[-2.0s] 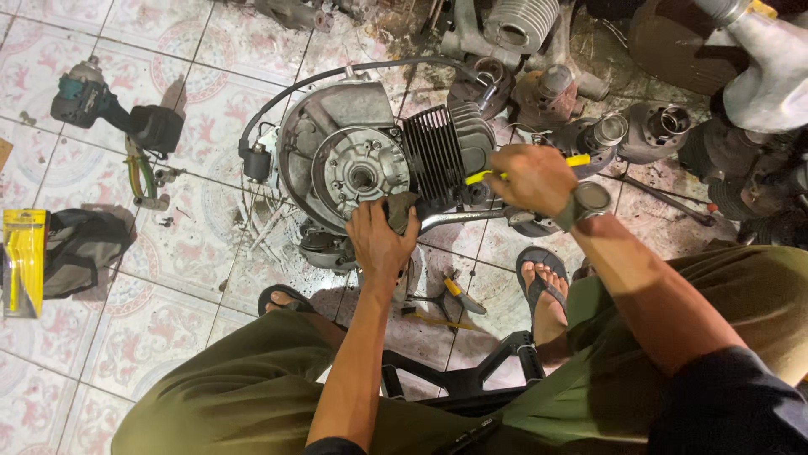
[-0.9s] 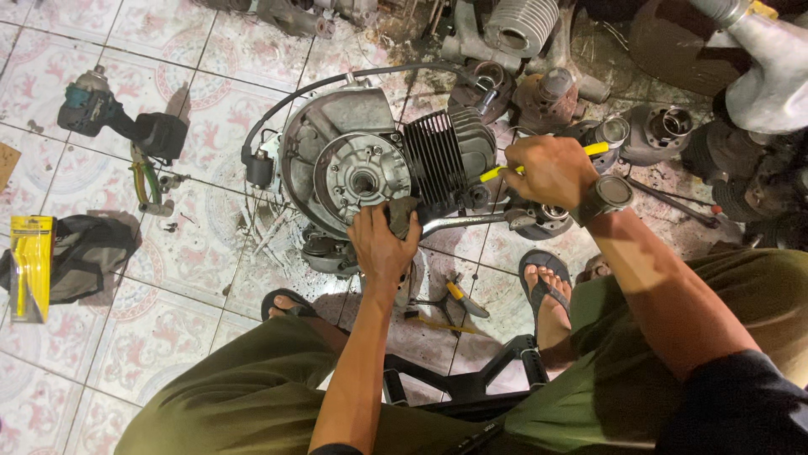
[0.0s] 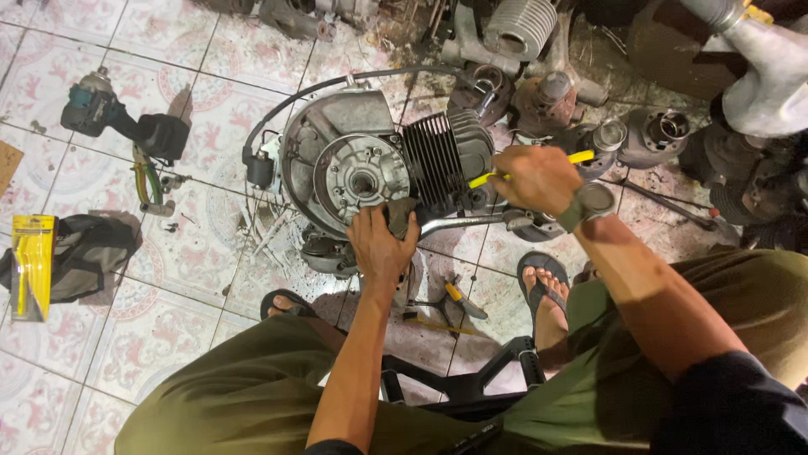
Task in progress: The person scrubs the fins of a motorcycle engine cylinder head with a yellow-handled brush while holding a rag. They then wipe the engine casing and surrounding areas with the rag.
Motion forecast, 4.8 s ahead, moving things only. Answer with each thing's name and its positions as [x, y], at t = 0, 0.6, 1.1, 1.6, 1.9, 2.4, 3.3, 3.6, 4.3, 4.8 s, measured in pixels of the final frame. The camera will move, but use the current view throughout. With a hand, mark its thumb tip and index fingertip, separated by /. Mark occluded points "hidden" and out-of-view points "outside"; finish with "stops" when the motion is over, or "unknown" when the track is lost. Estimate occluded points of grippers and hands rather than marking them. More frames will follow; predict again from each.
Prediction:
yellow-handled brush: [530, 168] [525, 172] [537, 166] [531, 169] [530, 164] [534, 164] [548, 140] [551, 166] [530, 167] [533, 171]
right hand: [498, 183]/[507, 181] [492, 185]/[501, 184] [501, 179]/[511, 175] [495, 183]/[503, 182] [496, 180]/[504, 180] [499, 180]/[509, 178] [509, 149]/[523, 144] [515, 180]/[527, 178] [498, 158]/[512, 161] [502, 163]/[514, 165]

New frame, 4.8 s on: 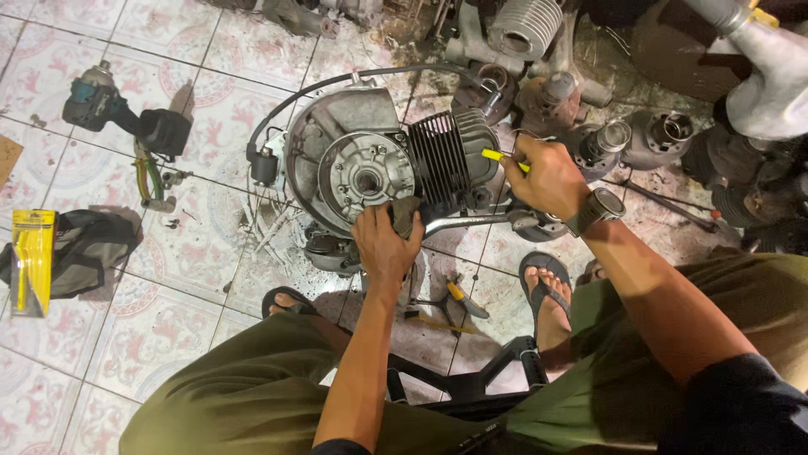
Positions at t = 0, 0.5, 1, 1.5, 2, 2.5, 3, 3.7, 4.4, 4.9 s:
yellow-handled brush: [539, 172] [532, 167] [535, 174] [533, 174] [522, 188] [523, 180] [518, 183] [510, 191] stops
dirty grey-brown rag: [404, 215] [405, 216] [404, 216] [349, 226] [296, 230] [293, 213] [290, 187] [274, 237] [286, 243] [296, 247]
left hand: [414, 214]/[391, 206] [414, 213]/[391, 206] [414, 214]/[390, 205] [369, 233]/[343, 210] [341, 233]/[332, 179] [318, 223]/[305, 219] [281, 167]/[282, 169] [324, 205]/[310, 161] [330, 222]/[332, 164] [338, 221]/[335, 178]
right hand: [508, 163]/[520, 165] [501, 155]/[513, 157] [503, 166]/[515, 167] [498, 166]/[511, 163] [488, 184]/[499, 180] [491, 176]/[502, 173] [485, 179]/[499, 175] [477, 188]/[488, 184] [476, 188]/[487, 185] [470, 192]/[484, 188]

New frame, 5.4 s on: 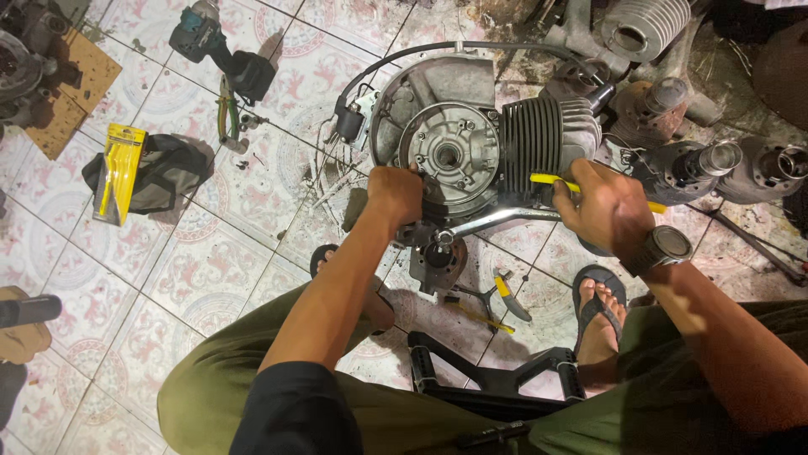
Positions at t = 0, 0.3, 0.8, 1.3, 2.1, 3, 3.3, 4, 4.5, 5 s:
dirty grey-brown rag: [361, 207] [358, 204] [340, 192] [371, 205] [405, 173] [384, 199] [380, 180] [395, 190] [394, 193] [386, 196]
left hand: [411, 194]/[408, 184] [403, 206]/[399, 207] [404, 196]/[419, 164] [428, 211]/[426, 181] [410, 157]/[398, 163] [445, 207]/[447, 195] [351, 150]/[347, 159] [451, 204]/[453, 188] [449, 215]/[459, 195] [434, 201]/[432, 197]

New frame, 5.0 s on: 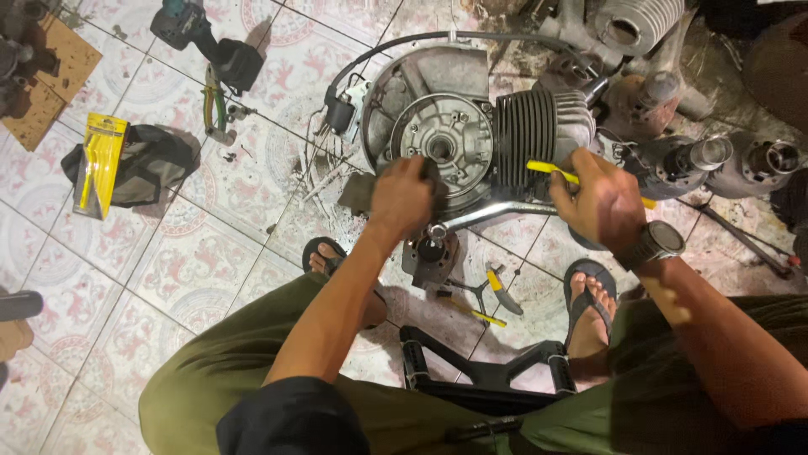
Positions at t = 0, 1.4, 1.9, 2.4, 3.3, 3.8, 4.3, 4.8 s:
yellow-handled brush: [590, 183] [588, 181] [588, 184] [589, 183] [595, 181] [601, 190] [604, 202] [600, 211]
dirty grey-brown rag: [379, 190] [378, 190] [374, 193] [408, 182] [338, 144] [312, 140] [316, 140] [331, 138]
left hand: [427, 195]/[426, 190] [423, 192]/[418, 183] [427, 213]/[439, 189] [417, 183]/[409, 175] [338, 121]/[333, 146] [250, 122]/[268, 139] [255, 118]/[286, 127] [300, 113]/[323, 137]
right hand: [553, 178]/[568, 174] [555, 179]/[568, 175] [554, 178]/[566, 176] [554, 178]/[567, 174] [575, 181]/[584, 172] [583, 193]/[591, 186] [592, 206]/[600, 202] [579, 204]/[585, 199]

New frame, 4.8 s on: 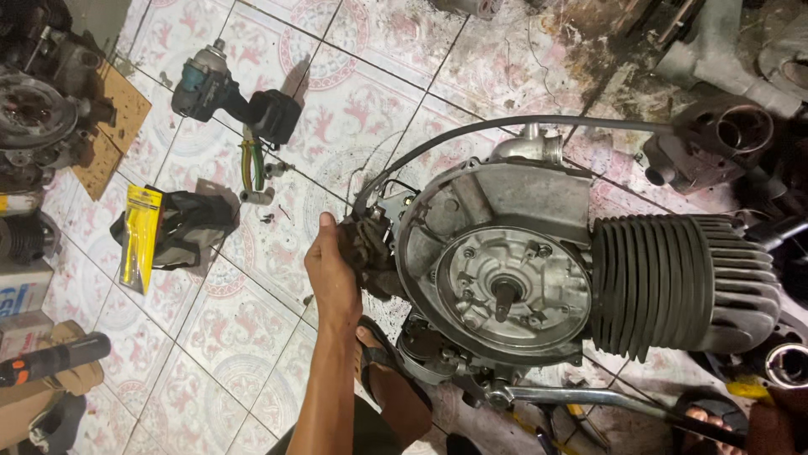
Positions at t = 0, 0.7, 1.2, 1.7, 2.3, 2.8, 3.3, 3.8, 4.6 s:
yellow-handled brush: [768, 397] [773, 390] [772, 386] [767, 389] [782, 396] [783, 395] [786, 395] [784, 396] [788, 401]
dirty grey-brown rag: [364, 250] [369, 225] [368, 224] [464, 277] [477, 258] [445, 271] [443, 276] [436, 267] [437, 296]
left hand: [325, 223]/[354, 248] [385, 213]/[356, 200] [384, 215]/[353, 194] [461, 267]/[445, 254] [486, 235]/[480, 224] [535, 281]/[528, 269] [532, 295]/[524, 310] [526, 295]/[536, 264] [546, 291]/[544, 258]
right hand: [728, 372]/[738, 365] [746, 382]/[761, 388] [743, 385]/[755, 384] [724, 373]/[749, 361] [736, 368]/[756, 359] [739, 365]/[759, 357] [746, 366]/[767, 368] [740, 371]/[763, 370] [742, 371]/[773, 379]

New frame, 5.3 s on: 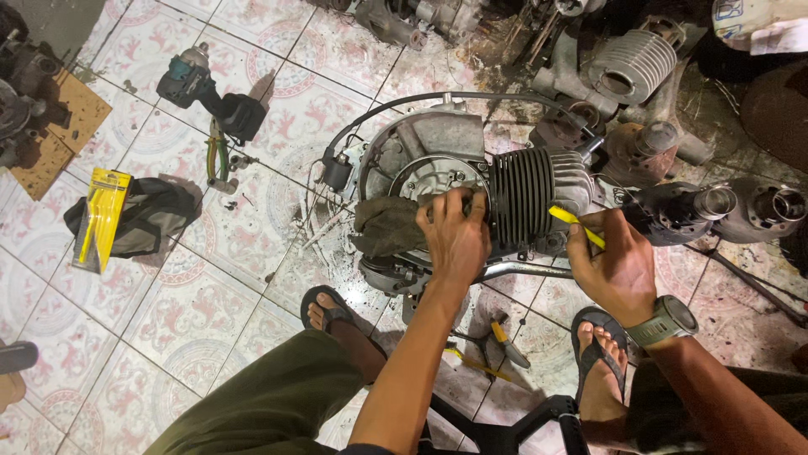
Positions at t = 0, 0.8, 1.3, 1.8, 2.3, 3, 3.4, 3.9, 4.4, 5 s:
yellow-handled brush: [601, 243] [631, 234] [636, 222] [633, 237] [631, 231] [630, 231] [612, 234] [630, 231] [616, 229] [615, 232]
dirty grey-brown rag: [398, 224] [420, 216] [358, 215] [487, 167] stops
left hand: [473, 225]/[479, 196] [440, 207]/[416, 183] [378, 212]/[352, 207] [482, 185]/[456, 178] [479, 176]/[453, 172] stops
right hand: [576, 227]/[588, 223] [630, 205]/[621, 202] [603, 212]/[610, 202] [606, 222]/[606, 212] [593, 240]/[597, 241] [590, 237]/[597, 233] [569, 240]/[577, 239] [587, 234]/[595, 233] [576, 237]/[586, 239] [583, 220]/[596, 217]

